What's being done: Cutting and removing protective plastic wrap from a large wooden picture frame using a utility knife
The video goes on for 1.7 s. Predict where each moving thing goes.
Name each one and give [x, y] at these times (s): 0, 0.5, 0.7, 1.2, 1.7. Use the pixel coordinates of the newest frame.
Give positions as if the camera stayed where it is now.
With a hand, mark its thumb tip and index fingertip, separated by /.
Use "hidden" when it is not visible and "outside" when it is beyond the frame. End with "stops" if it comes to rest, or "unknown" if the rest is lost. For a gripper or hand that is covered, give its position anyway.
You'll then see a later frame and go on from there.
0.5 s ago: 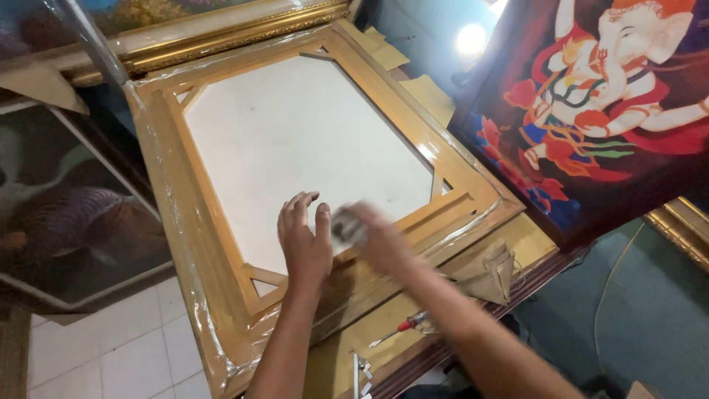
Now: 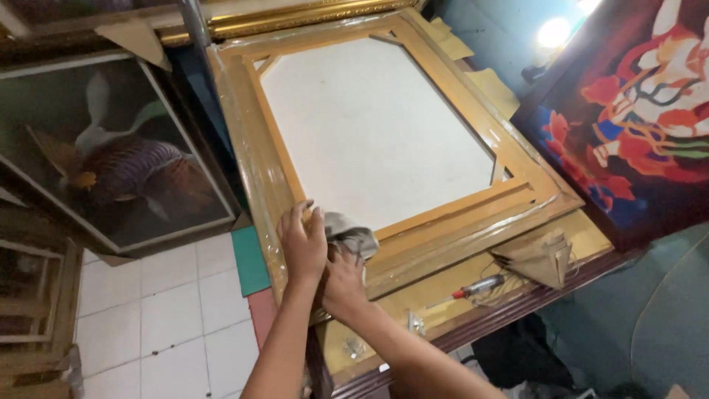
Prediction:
crumpled grey cloth rag: [350, 237] [274, 256] [272, 224] [237, 194] [376, 293]
left hand: [318, 210]/[313, 203] [222, 257]/[228, 249] [199, 245]/[212, 235] [232, 210]/[232, 203] [269, 334]/[283, 313]
right hand: [321, 287]/[316, 257] [254, 293]/[253, 261] [280, 250]/[286, 217] [233, 231]/[234, 213] [379, 318]/[399, 305]

